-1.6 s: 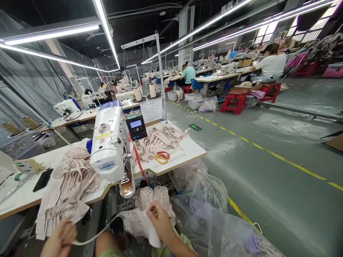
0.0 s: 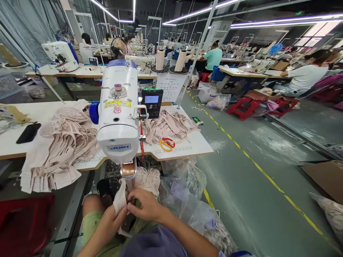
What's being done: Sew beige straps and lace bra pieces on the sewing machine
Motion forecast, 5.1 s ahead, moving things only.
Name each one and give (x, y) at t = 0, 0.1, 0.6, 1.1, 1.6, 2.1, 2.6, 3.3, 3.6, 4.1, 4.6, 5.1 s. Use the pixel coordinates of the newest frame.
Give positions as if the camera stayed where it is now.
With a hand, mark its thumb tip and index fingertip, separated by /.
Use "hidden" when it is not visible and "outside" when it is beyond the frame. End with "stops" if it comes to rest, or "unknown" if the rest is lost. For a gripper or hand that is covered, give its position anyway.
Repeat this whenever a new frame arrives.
beige lace bra piece: (121, 203) (124, 204) (124, 188) (125, 190) (126, 190) (128, 193) (126, 192) (127, 190) (126, 190) (129, 189) stops
left hand: (130, 205)/(125, 216) (131, 207)/(129, 215) (126, 192)/(128, 196) (130, 192)/(131, 194) (131, 195)/(132, 196) (132, 201)/(133, 206) (130, 199)/(130, 206) (131, 197)/(130, 204) (130, 195)/(128, 202) (133, 197)/(133, 201) (133, 197)/(132, 203) (135, 193)/(132, 197)
right hand: (131, 207)/(130, 200) (129, 215)/(129, 206) (141, 192)/(140, 193) (134, 194)/(131, 193) (134, 194)/(134, 194) (137, 201)/(137, 202) (135, 200)/(136, 201) (135, 198)/(136, 201) (138, 194)/(137, 195) (139, 196)/(141, 194) (136, 199)/(137, 198) (135, 195)/(135, 197)

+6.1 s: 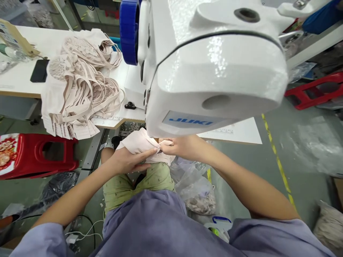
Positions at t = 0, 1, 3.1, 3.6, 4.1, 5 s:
beige lace bra piece: (144, 145) (149, 147) (147, 148) (146, 148) (149, 146) (159, 179)
left hand: (148, 163)/(155, 150) (154, 157)/(161, 144) (155, 153)/(157, 144) (156, 154)/(157, 144) (160, 157)/(150, 136) (166, 186)/(164, 177)
right hand: (168, 145)/(173, 147) (166, 142)/(162, 142) unknown

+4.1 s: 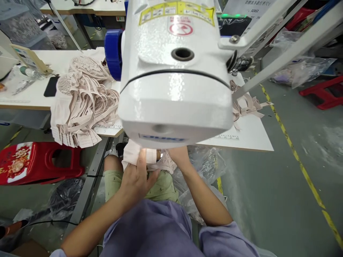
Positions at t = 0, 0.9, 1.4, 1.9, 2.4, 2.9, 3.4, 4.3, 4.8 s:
red and yellow scissors: (203, 134) (203, 134) (203, 134) (203, 134) (203, 134) (199, 123) (207, 119) (228, 136) (252, 97)
beige lace bra piece: (145, 156) (155, 189) (153, 177) (150, 177) (146, 177) (150, 173) (151, 176) stops
left hand: (156, 167)/(145, 146) (161, 197)/(161, 187) (148, 177)/(149, 186) (148, 178)/(146, 187) (145, 169)/(144, 183) (148, 171)/(144, 180) (149, 171)/(144, 176) (151, 170)/(146, 175) (150, 168)/(146, 175)
right hand: (163, 133)/(163, 128) (158, 200)/(164, 207) (157, 179)/(155, 170) (152, 176)/(151, 177) (149, 178)/(145, 174) (205, 125)/(206, 118) (208, 120)/(210, 118) (233, 140)/(230, 123) (247, 103)/(253, 91)

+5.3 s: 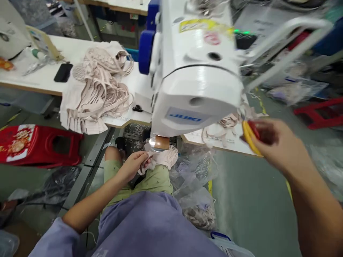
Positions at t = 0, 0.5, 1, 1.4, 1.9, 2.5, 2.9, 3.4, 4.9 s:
red and yellow scissors: (250, 133) (166, 174) (172, 179) (162, 176) (162, 175) (205, 136) (213, 127) stops
beige lace bra piece: (149, 161) (150, 159) (148, 155) (147, 155) (146, 156) (149, 158) (162, 165) (158, 180) (146, 144)
left hand: (150, 154)/(148, 161) (150, 155)/(150, 165) (146, 156)/(143, 164) (148, 155)/(146, 164) (147, 156)/(145, 165) (149, 158)/(147, 167) (146, 167)/(148, 164) unknown
right hand: (238, 134)/(245, 125) (167, 178)/(165, 167) (174, 186)/(170, 172) (164, 182)/(161, 168) (164, 178)/(161, 168) (195, 138)/(198, 134) (170, 156)/(171, 157) (168, 167)/(166, 172) unknown

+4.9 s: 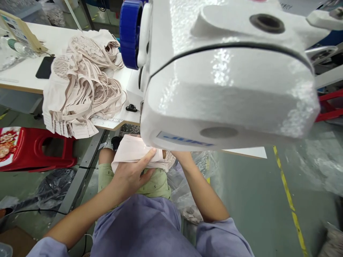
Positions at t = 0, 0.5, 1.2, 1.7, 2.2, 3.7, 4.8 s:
beige lace bra piece: (140, 152) (141, 152) (142, 153) (146, 153) (150, 151) (164, 188) (144, 162)
stack of beige lace bra pieces: (155, 168) (155, 168) (155, 168) (155, 168) (155, 168) (155, 168) (139, 160)
left hand: (152, 168)/(154, 151) (152, 168)/(154, 150) (148, 164)/(151, 147) (152, 164)/(157, 147) (154, 166)/(139, 139) (155, 194)/(152, 198) (132, 171)/(133, 162)

